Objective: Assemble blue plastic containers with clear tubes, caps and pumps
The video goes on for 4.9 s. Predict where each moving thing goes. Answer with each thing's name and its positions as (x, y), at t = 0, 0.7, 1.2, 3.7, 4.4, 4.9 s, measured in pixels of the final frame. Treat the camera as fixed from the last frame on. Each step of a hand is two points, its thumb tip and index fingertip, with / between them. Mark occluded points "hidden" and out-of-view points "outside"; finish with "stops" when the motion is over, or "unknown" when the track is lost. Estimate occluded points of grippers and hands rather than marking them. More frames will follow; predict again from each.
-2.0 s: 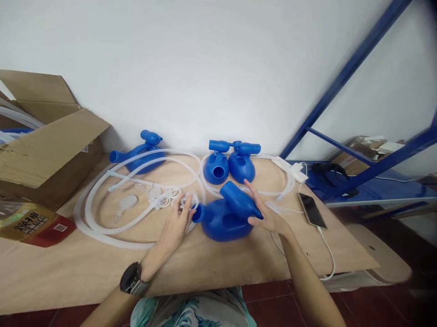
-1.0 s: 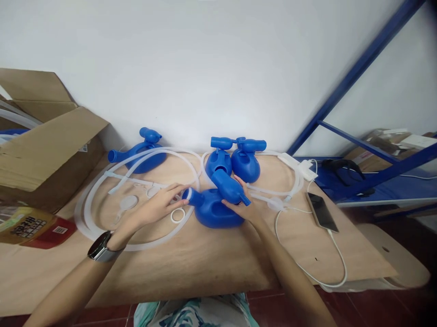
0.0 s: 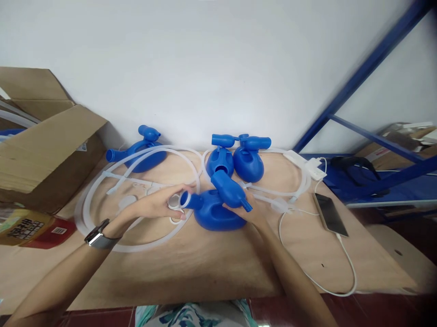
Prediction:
white plastic ring: (185, 198) hidden hidden (186, 199) (185, 199) (184, 211)
left hand: (186, 212)/(193, 192) (201, 197)/(205, 174) (192, 226)/(209, 212) (175, 209)/(180, 204) (173, 207)/(168, 207) (179, 210)/(174, 211)
right hand: (222, 202)/(226, 189) (218, 211)/(214, 189) (218, 211)/(216, 189) (236, 203)/(228, 183) (236, 203)/(226, 186) (238, 196)/(226, 183)

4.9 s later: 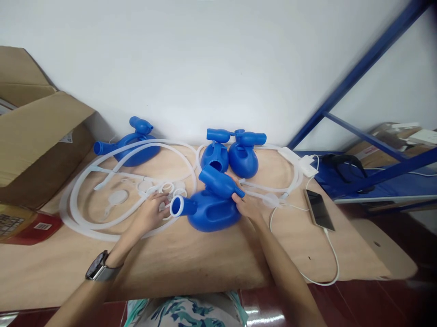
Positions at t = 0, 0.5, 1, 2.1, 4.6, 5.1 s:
blue funnel attachment with handle: (220, 183) (220, 181) (223, 184) (222, 188) (230, 224) (226, 224)
white plastic ring: (164, 202) (183, 185) (182, 175) (203, 182) hidden hidden
left hand: (171, 205)/(167, 206) (178, 178)/(188, 181) (192, 178)/(189, 169) (211, 195)/(208, 175) (205, 267)/(223, 241) (210, 222)/(224, 219)
right hand: (231, 192)/(219, 179) (231, 189)/(220, 178) (239, 187)/(223, 180) (216, 205)/(219, 184) unknown

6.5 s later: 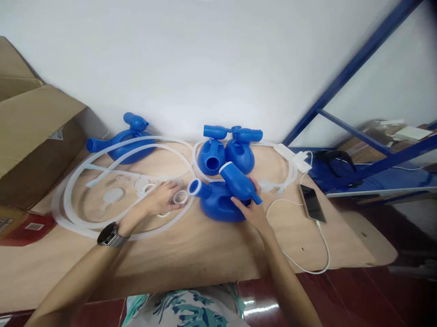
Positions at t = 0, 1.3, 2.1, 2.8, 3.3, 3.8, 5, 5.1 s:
blue plastic container: (221, 203) (223, 202) (228, 203) (227, 205) (233, 199) stops
blue funnel attachment with handle: (239, 183) (238, 179) (239, 180) (228, 189) (225, 203) (218, 217) (216, 229) (211, 228)
translucent cap with strap: hidden (173, 165) (227, 162) (216, 173) (199, 184) (194, 201) (192, 227) (186, 231)
left hand: (184, 203)/(185, 189) (187, 168)/(183, 157) (228, 166)/(227, 158) (219, 162)/(223, 166) (213, 185)/(210, 177) (191, 208)/(211, 190) (197, 208)/(214, 202) (193, 185)/(213, 196)
right hand: (232, 196)/(247, 176) (252, 184)/(245, 170) (251, 190)/(246, 171) (222, 209)/(210, 210) unknown

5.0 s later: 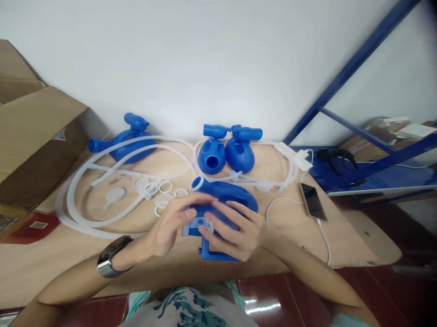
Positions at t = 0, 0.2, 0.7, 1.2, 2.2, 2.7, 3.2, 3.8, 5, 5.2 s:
blue funnel attachment with handle: (215, 227) (210, 226) (214, 240) (224, 213) (198, 163) (211, 169) (215, 172) (222, 174) (211, 168) (210, 172)
translucent cap with strap: (190, 224) (185, 228) (183, 248) (201, 234) (187, 161) (204, 169) (207, 181) (203, 182) (192, 167) (191, 169)
left hand: (195, 206)/(213, 200) (192, 184)/(212, 194) (174, 276)/(207, 209) (215, 265)/(242, 213) (188, 160)/(192, 158) (201, 173)/(212, 168) (211, 177)/(215, 179) (219, 201)/(223, 160) (202, 171)/(199, 152) (201, 173)/(200, 155)
right hand: (207, 238)/(200, 229) (204, 245)/(197, 235) (202, 255)/(199, 251) (201, 218)/(204, 204) (196, 169)/(200, 154) (207, 171)/(211, 170) (221, 178)/(223, 178) (222, 155)/(224, 163) (201, 176)/(200, 153) (199, 181)/(197, 162)

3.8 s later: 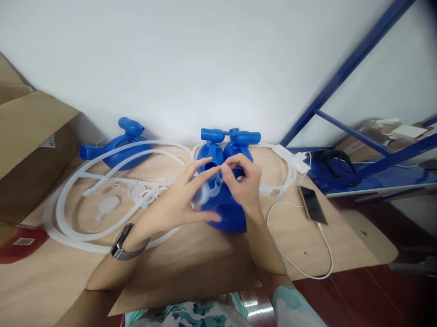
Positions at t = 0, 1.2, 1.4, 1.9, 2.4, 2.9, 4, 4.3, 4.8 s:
blue funnel attachment with handle: (222, 184) (210, 178) (209, 181) (209, 183) (208, 186) (174, 171) (182, 191) stops
translucent cap with strap: (202, 193) (190, 176) (190, 179) (186, 174) (186, 173) (159, 161) (161, 188) (161, 194) (161, 194)
coiled clear tube with cap: (270, 188) (270, 188) (270, 188) (270, 188) (270, 188) (257, 186) (224, 187) (204, 182) (202, 179)
left hand: (220, 212)/(223, 169) (200, 180)/(197, 160) (200, 182)/(198, 163) (196, 178)/(193, 161) (199, 177)/(191, 157) (174, 163)/(164, 157) (200, 187)/(212, 172) (174, 178)/(181, 173) (194, 200)/(199, 180)
right hand: (222, 164)/(224, 172) (200, 186)/(199, 162) (198, 191)/(196, 171) (199, 192)/(201, 164) (209, 183)/(205, 165) (246, 192)/(239, 188) (200, 195)/(183, 198) (233, 203)/(233, 191) (232, 207)/(234, 202)

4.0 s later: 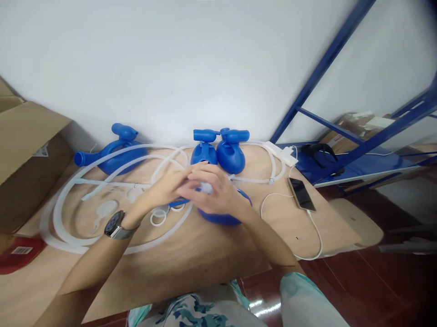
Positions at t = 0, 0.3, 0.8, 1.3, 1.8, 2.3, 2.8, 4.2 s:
coiled clear tube with cap: (215, 177) (198, 177) (195, 176) (197, 174) (197, 175) (195, 176) (195, 177) (193, 180)
left hand: (195, 182)/(205, 168) (170, 176)/(177, 172) (190, 196)/(195, 177) (184, 198)/(200, 187) (183, 205)/(201, 193) (183, 206)/(198, 199) (187, 205)/(199, 196) (209, 195)/(199, 189)
right hand: (195, 189)/(179, 191) (227, 196)/(226, 186) (227, 201)/(229, 196) (228, 202)/(234, 200) (228, 206)/(229, 201) (228, 206)/(226, 200) (228, 205)/(232, 202) (233, 202)/(234, 201)

